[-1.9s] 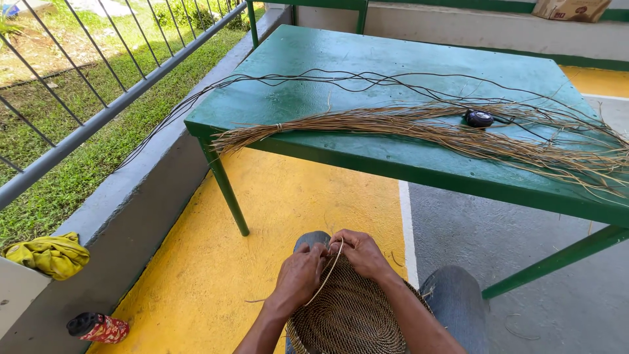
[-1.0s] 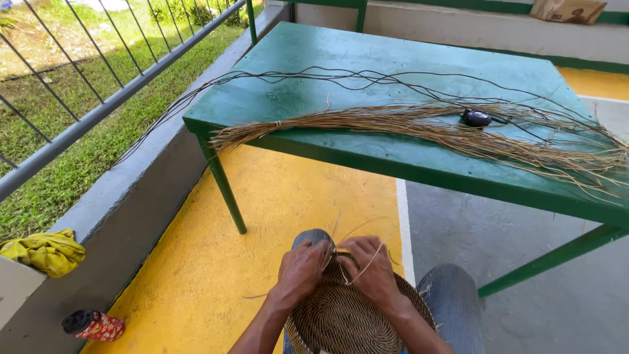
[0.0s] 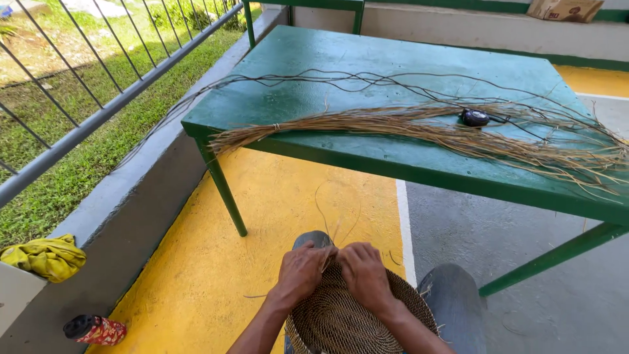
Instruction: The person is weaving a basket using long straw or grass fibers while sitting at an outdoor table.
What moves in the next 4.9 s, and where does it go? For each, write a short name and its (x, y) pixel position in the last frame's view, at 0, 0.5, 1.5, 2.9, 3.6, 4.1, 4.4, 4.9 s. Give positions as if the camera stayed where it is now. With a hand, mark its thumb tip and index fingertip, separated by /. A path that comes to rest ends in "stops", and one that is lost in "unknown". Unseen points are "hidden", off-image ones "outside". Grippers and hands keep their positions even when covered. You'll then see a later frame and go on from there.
round woven basket: (356, 311) (360, 309) (363, 314) (369, 307) (364, 307) stops
thin pale weaving strand: (331, 241) (328, 291) (335, 278) (461, 237) (355, 272) (464, 280) (410, 197) (366, 199)
left hand: (327, 258)/(336, 251) (332, 259)/(335, 253) (327, 260)/(337, 254) (354, 272)/(341, 270) (356, 252)/(355, 249) (348, 254)/(352, 249) (339, 261)/(361, 248) (341, 254)/(354, 242)
right hand: (339, 260)/(341, 257) (318, 327)/(323, 321) (328, 310)/(326, 312) (377, 264)/(380, 259) (371, 265)/(378, 252) (369, 241)/(369, 241) (362, 227)/(365, 229) (353, 265)/(350, 259)

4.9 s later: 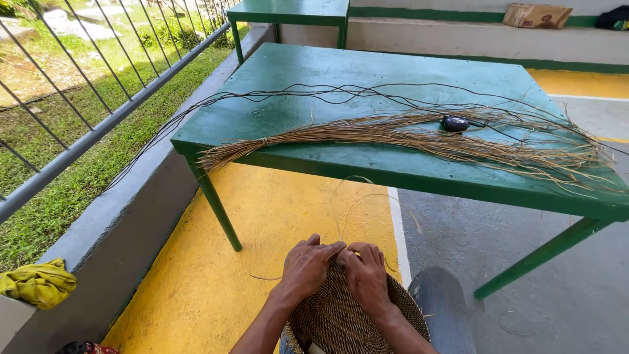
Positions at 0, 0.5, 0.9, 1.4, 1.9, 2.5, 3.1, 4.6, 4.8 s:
thin pale weaving strand: (352, 202) (300, 289) (327, 252) (330, 319) (343, 265) (353, 263) (353, 261) (341, 222) (337, 206)
left hand: (330, 258)/(343, 245) (333, 256)/(332, 254) (331, 258)/(345, 244) (329, 254)/(327, 249) (328, 252)/(324, 248) (330, 253)/(326, 249) (329, 255)/(327, 252) stops
right hand: (342, 268)/(340, 262) (278, 243)/(276, 237) (338, 234)/(338, 233) (341, 295)/(337, 295) (339, 243)/(338, 238) (340, 246)/(338, 246) (339, 246)/(338, 254) (341, 249)/(344, 249) (340, 243)/(343, 246)

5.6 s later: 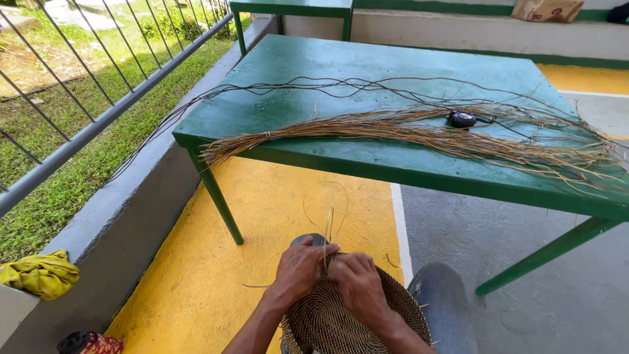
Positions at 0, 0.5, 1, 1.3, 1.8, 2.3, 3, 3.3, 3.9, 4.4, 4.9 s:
round woven basket: (354, 310) (354, 309) (354, 307) (357, 309) (349, 303) (356, 304) (357, 302) (355, 299) stops
thin pale weaving strand: (328, 231) (328, 268) (332, 267) (328, 292) (327, 288) (353, 274) (462, 263) (461, 259) (447, 238) (459, 238) (440, 254)
left hand: (327, 260)/(336, 249) (323, 260)/(334, 251) (325, 260)/(334, 249) (326, 257)/(333, 251) (327, 255)/(340, 241) (352, 256)/(358, 239) (343, 261)/(333, 262) (352, 274)/(343, 277) (336, 265)/(329, 258) (327, 243)/(316, 236) (320, 238)/(308, 237)
right hand: (331, 282)/(331, 279) (326, 301)/(318, 296) (325, 307)/(317, 298) (322, 316)/(320, 319) (356, 302)/(351, 285) (371, 259)/(374, 251) (365, 263)/(376, 257) (367, 259)/(377, 256) (357, 252)/(354, 242) (356, 260)/(347, 250) (358, 259)/(343, 250)

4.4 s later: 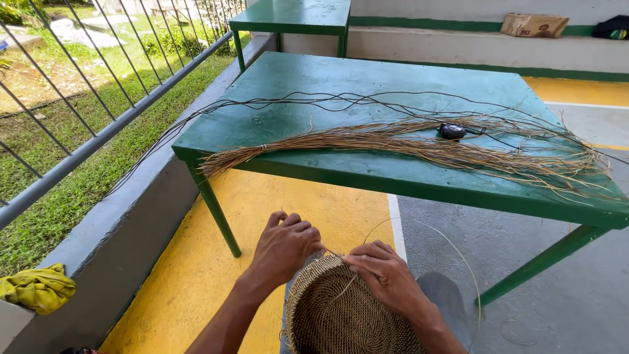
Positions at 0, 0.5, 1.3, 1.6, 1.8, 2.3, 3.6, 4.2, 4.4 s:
thin pale weaving strand: (454, 248) (436, 264) (433, 260) (438, 262) (442, 258) (448, 266) (433, 285) (426, 279) (428, 314)
left hand: (325, 253)/(314, 247) (318, 248)/(306, 247) (303, 254)/(291, 255) (318, 252)/(298, 246) (321, 254)/(302, 250) (338, 277)/(324, 262) (348, 266)/(337, 262) (339, 258)/(341, 257) (341, 256)/(342, 258)
right hand: (353, 271)/(344, 260) (355, 269)/(341, 261) (344, 271)/(335, 260) (346, 270)/(339, 259) (347, 271)/(340, 260) (350, 271)/(342, 259) (365, 270)/(362, 261) (349, 271)/(356, 256) (353, 260)/(356, 255)

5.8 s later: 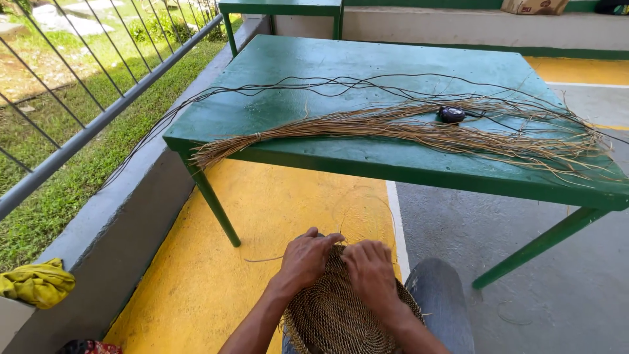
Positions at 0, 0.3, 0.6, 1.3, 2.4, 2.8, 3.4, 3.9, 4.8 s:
thin pale weaving strand: (369, 202) (372, 215) (422, 250) hidden (355, 267) (339, 264) (337, 258) (344, 248) (325, 246)
left hand: (331, 249)/(342, 240) (330, 249)/(340, 235) (329, 247)/(324, 247) (329, 248)/(324, 249) (325, 250)/(325, 248) (325, 251)/(323, 248) (327, 249)/(329, 246) (329, 246)/(326, 246) (326, 254)/(334, 244)

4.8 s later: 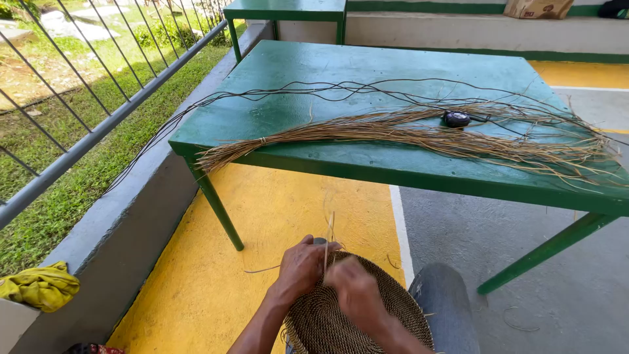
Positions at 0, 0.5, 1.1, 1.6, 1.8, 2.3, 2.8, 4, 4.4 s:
thin pale weaving strand: (327, 251) (340, 264) (334, 267) (338, 273) (340, 275) (346, 282) (348, 279) (348, 207) (344, 246)
left hand: (329, 259)/(336, 249) (326, 260)/(337, 251) (327, 258)/(336, 253) (324, 255)/(336, 238) (325, 252)/(336, 239) (324, 258)/(319, 255) (337, 260)/(334, 254) (327, 254)/(337, 251) (323, 250)/(339, 243)

